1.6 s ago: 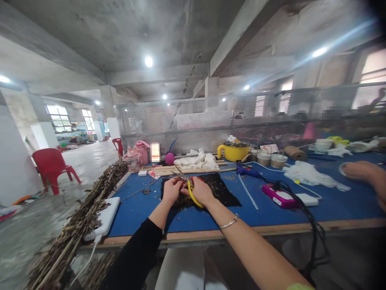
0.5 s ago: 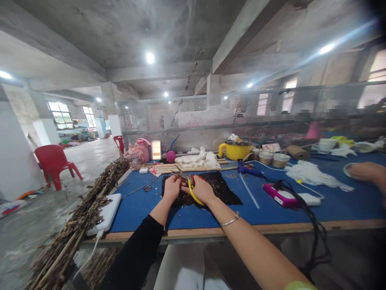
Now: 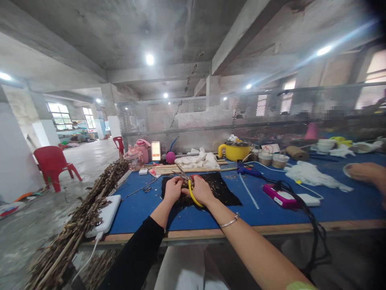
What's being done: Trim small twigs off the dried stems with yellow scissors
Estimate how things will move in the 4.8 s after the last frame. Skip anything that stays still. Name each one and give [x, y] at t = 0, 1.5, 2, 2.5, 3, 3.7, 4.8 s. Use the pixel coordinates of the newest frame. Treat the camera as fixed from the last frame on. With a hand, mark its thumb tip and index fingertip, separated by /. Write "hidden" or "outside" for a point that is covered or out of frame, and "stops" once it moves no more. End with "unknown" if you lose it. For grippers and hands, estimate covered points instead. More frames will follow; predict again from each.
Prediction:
left hand: [182, 181]/[185, 182] [180, 179]/[183, 178] [177, 175]/[178, 172] [180, 180]/[184, 180] stops

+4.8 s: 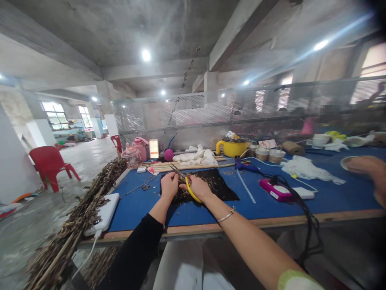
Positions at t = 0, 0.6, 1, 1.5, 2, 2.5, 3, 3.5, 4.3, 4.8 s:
yellow-handled scissors: [187, 181] [187, 181] [187, 181] [187, 181] [188, 181] [211, 175] [217, 180] [216, 179] [202, 167] [198, 176]
long thin dried stem: [139, 187] [139, 187] [139, 187] [139, 187] [139, 187] [149, 180] [145, 183] [147, 181] [185, 185] [183, 189]
left hand: [178, 174]/[181, 177] [176, 175]/[179, 174] [177, 175]/[179, 173] [176, 175]/[179, 177] [177, 177]/[179, 177] [148, 182]/[143, 180] [152, 181]/[152, 181] [142, 185]/[140, 186] [187, 171]/[185, 173] [181, 174]/[180, 174]
right hand: [181, 186]/[189, 182] [182, 185]/[190, 182] [181, 186]/[189, 180] [181, 186]/[190, 183] [183, 185]/[191, 185] [203, 180]/[209, 181] [210, 182]/[216, 179] [211, 183]/[215, 180] [195, 168]/[197, 172] [192, 179]/[196, 177]

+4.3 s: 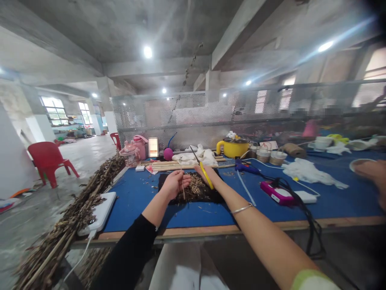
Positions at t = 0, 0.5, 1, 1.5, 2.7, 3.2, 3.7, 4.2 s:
yellow-handled scissors: [202, 168] [197, 178] [195, 177] [194, 179] [191, 179] stops
long thin dried stem: [183, 187] [182, 191] [189, 197] stops
left hand: [186, 173]/[184, 175] [180, 175]/[179, 175] [188, 179]/[189, 179] [192, 182]/[192, 179] [188, 179]/[188, 178] [188, 179]/[189, 182] [188, 179]/[189, 180] [187, 178]/[187, 179]
right hand: [194, 169]/[196, 174] [191, 180]/[195, 179] [188, 183]/[192, 181] [188, 184]/[191, 181] [186, 186]/[190, 184] [186, 188]/[193, 182] stops

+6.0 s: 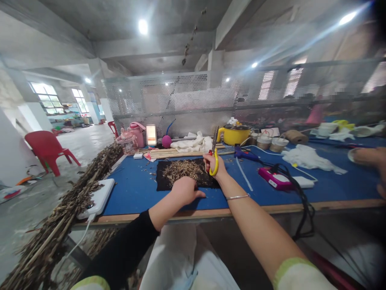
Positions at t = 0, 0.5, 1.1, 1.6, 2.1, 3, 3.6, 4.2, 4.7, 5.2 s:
yellow-handled scissors: [215, 155] [215, 155] [214, 154] [213, 155] [198, 166] [192, 168] [191, 168] [198, 165] [203, 158] [194, 167]
long thin dried stem: hidden hidden hidden hidden hidden hidden hidden hidden [190, 160] [189, 179]
small twig piece: hidden hidden hidden [182, 182] [183, 157] [181, 162] [180, 162] hidden hidden hidden
left hand: [203, 192]/[196, 189] [200, 192]/[202, 193] [182, 185]/[183, 185] [181, 181]/[181, 184] [186, 157]/[185, 156] [179, 163]/[184, 163] [179, 162]/[181, 165] [177, 160]/[177, 159] [185, 161]/[186, 163] [186, 161]/[186, 165]
right hand: [203, 155]/[207, 158] [203, 155]/[206, 158] [202, 156]/[205, 158] [201, 157]/[205, 159] [197, 167]/[200, 168] [185, 173]/[190, 169] [185, 174]/[192, 172] [198, 173]/[200, 170] [193, 166]/[198, 163] [186, 171]/[189, 168]

